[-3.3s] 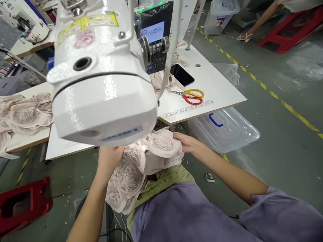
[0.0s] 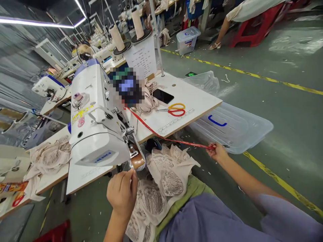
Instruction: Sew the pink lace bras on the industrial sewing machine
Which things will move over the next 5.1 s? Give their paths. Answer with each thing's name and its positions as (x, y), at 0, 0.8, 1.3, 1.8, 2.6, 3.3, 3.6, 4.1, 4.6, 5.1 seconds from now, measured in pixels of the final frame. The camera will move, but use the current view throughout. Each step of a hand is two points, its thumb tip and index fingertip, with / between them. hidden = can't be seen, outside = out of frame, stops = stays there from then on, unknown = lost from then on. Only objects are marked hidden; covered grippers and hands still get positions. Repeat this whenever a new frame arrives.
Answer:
thread snips on a red ribbon: (212, 147) (146, 173) (147, 174) (160, 163) (149, 154) (141, 158) (180, 160) (155, 169) hidden hidden
left hand: (132, 173)/(133, 173) (139, 174)/(140, 174) (139, 172)/(140, 173) (129, 161)/(131, 169) (131, 157)/(127, 172) (131, 164)/(130, 163) (147, 173)/(149, 169) (146, 166)/(147, 169) (136, 159)/(140, 170) (133, 158)/(136, 169)
right hand: (204, 136)/(201, 135) (148, 168)/(146, 181) (149, 168)/(146, 180) (155, 164)/(153, 171) (141, 158)/(140, 158) (139, 162)/(140, 163) (176, 171)/(182, 170) (155, 163)/(158, 179) (164, 152)/(164, 155) (178, 157)/(176, 152)

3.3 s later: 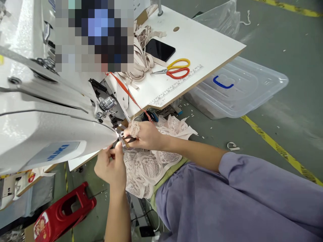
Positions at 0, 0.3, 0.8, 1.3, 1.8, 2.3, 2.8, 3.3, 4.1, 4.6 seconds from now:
thread snips on a red ribbon: (130, 137) (178, 135) (147, 148) hidden hidden hidden hidden hidden hidden hidden
left hand: (119, 146)/(118, 144) (139, 153)/(141, 149) (137, 146)/(138, 149) (125, 139)/(131, 150) (122, 138)/(127, 149) (121, 138)/(127, 147) (121, 137)/(127, 148) (122, 138)/(126, 148) (125, 138)/(125, 142) (141, 162)/(139, 157)
right hand: (128, 142)/(130, 143) (173, 147)/(181, 145) (147, 142)/(152, 158) (159, 126)/(160, 128) (174, 128)/(173, 123) (169, 130)/(168, 125) (162, 131)/(159, 127) (154, 135)/(149, 132) (129, 132)/(125, 136) (136, 120)/(137, 123)

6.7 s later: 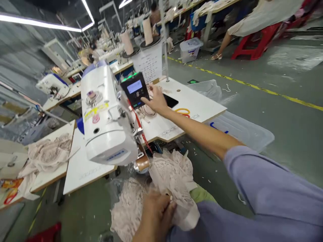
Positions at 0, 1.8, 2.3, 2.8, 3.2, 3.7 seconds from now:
pink lace bra: (159, 188) (143, 163) (142, 168) (145, 175) (162, 182) (195, 189)
left hand: (174, 205)/(170, 218) (132, 160)/(125, 163) (130, 161)/(125, 167) unknown
right hand: (143, 103)/(148, 93) (147, 157)/(149, 153) (163, 163)/(154, 160) (168, 153)/(164, 152) (176, 165)/(178, 166) (168, 145)/(164, 140)

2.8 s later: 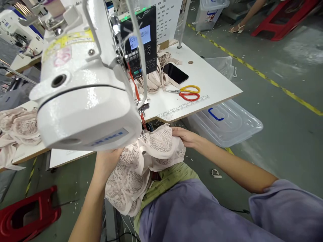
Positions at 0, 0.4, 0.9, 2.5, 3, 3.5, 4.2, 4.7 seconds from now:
pink lace bra: (142, 160) (163, 168) (222, 189) stops
right hand: (169, 135)/(162, 132) (173, 146)/(174, 147) (176, 125)/(171, 119) (196, 172)/(181, 171) (230, 199)/(174, 150) (157, 136)/(159, 141) unknown

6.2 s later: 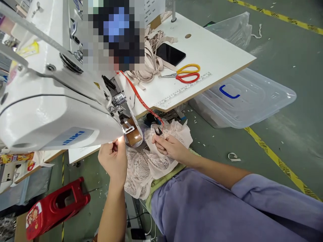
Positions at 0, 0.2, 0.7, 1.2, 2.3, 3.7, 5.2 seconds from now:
thread snips on a red ribbon: (159, 132) (159, 132) (134, 129) (137, 133) (139, 127) (164, 137) hidden
left hand: (121, 138)/(122, 145) (121, 138)/(122, 146) (123, 135)/(123, 148) (129, 144)/(128, 141) (139, 146)/(136, 145) (133, 142)/(134, 146) (127, 134)/(132, 147)
right hand: (155, 135)/(154, 145) (154, 135)/(152, 144) (133, 134)/(129, 130) (135, 139)/(139, 141) (132, 131)/(134, 134) (166, 126)/(161, 138) (181, 130)/(180, 123)

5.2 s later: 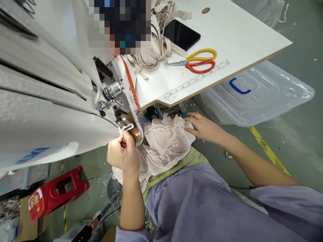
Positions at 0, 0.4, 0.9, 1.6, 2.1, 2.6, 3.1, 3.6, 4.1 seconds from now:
pink lace bra: (156, 148) (156, 148) (156, 148) (156, 148) (156, 148) (156, 148) (156, 148) (159, 169) hidden
left hand: (124, 133)/(129, 149) (124, 132)/(130, 149) (125, 133)/(129, 149) (124, 133)/(129, 144) (125, 130)/(125, 138) (126, 146)/(125, 138) (161, 156)/(157, 148) (170, 166)/(162, 171) (159, 184)/(155, 194)
right hand: (185, 128)/(184, 120) (185, 129)/(184, 122) (184, 130)/(182, 123) (166, 131)/(161, 125) (140, 129)/(130, 126) (127, 125)/(128, 131) (129, 46)/(136, 22) (110, 4)/outside (163, 196)/(155, 183)

